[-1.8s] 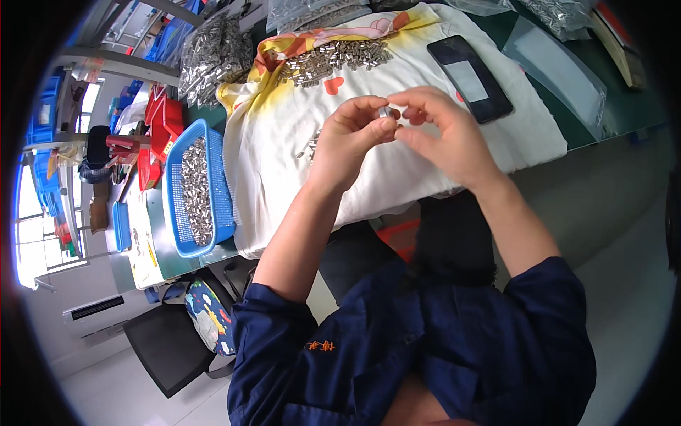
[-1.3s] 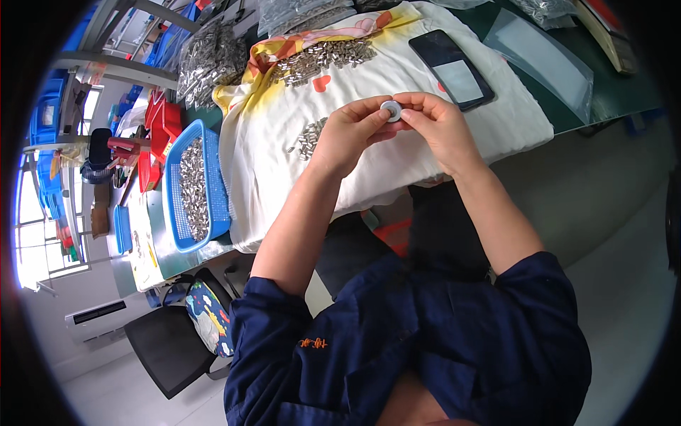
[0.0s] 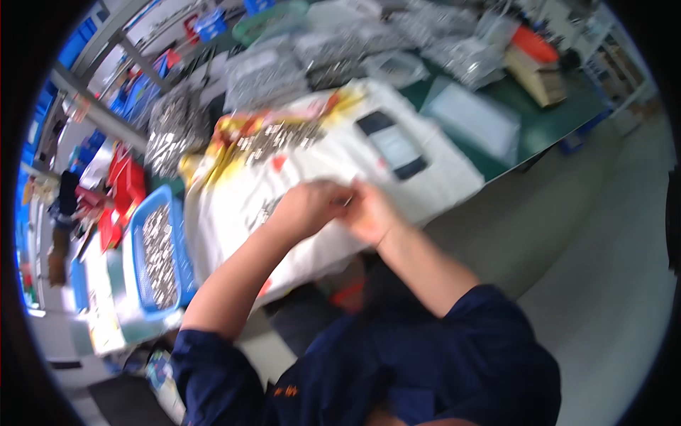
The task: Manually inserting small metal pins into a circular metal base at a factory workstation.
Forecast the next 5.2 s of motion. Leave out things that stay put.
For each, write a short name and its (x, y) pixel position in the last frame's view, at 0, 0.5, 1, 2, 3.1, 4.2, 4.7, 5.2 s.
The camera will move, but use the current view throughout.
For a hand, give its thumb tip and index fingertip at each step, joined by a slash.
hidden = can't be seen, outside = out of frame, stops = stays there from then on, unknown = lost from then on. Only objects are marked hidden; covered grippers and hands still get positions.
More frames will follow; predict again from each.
round silver metal ring base: (347, 199) (337, 190) (286, 191) (231, 172) (275, 173) (275, 183) (269, 185) (279, 181)
left hand: (341, 211)/(346, 195) (332, 201)/(329, 192) (294, 202)/(283, 194) (226, 177)/(228, 162) (276, 183)/(273, 163) (276, 195)/(274, 175) (274, 192)/(271, 175) (280, 189)/(278, 171)
right hand: (351, 178)/(334, 184) (347, 182)/(330, 185) (375, 105)/(370, 101) (319, 143)/(314, 140) (283, 172)/(279, 168) (299, 153)/(297, 153) (277, 182)/(276, 179) (289, 177)/(286, 174)

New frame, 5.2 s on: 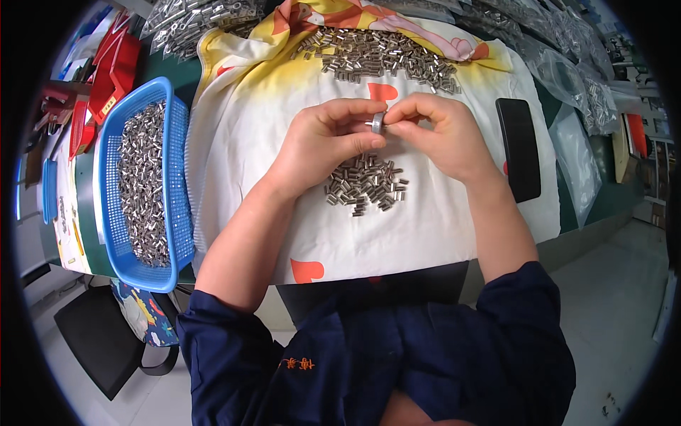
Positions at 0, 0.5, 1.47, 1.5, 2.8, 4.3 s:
round silver metal ring base: (378, 124) (389, 139) (380, 116) (381, 117) (390, 143) (383, 128)
left hand: (378, 139)/(379, 106) (385, 157)/(393, 127) (379, 131)/(378, 103) (380, 131)/(379, 103) (385, 158)/(391, 129) (384, 149)/(388, 118)
right hand: (397, 126)/(395, 119) (435, 92)/(439, 87) (395, 126)/(395, 118) (396, 127)/(395, 120) (417, 104)/(418, 90) (404, 117)/(400, 106)

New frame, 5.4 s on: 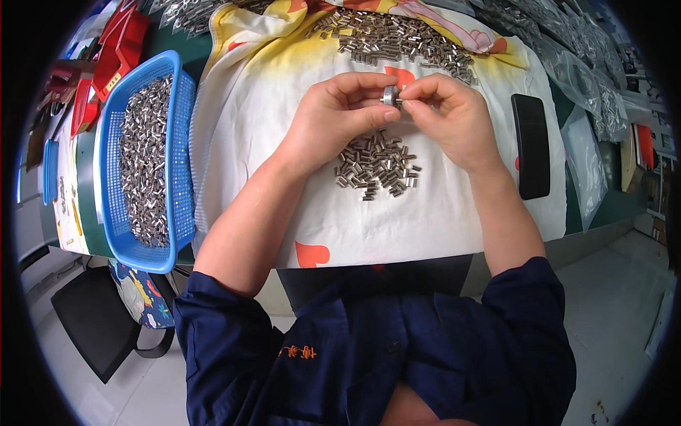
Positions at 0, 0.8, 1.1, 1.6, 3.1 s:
round silver metal ring base: (390, 96) (361, 85) (323, 78) hidden hidden
left hand: (390, 112)/(391, 83) (368, 110)/(368, 80) (332, 90)/(325, 65) (236, 232)/(225, 216) (538, 222)/(553, 175)
right hand: (405, 104)/(403, 96) (454, 121)/(449, 102) (478, 203)/(479, 189) (487, 188)/(488, 183) (467, 218)/(475, 218)

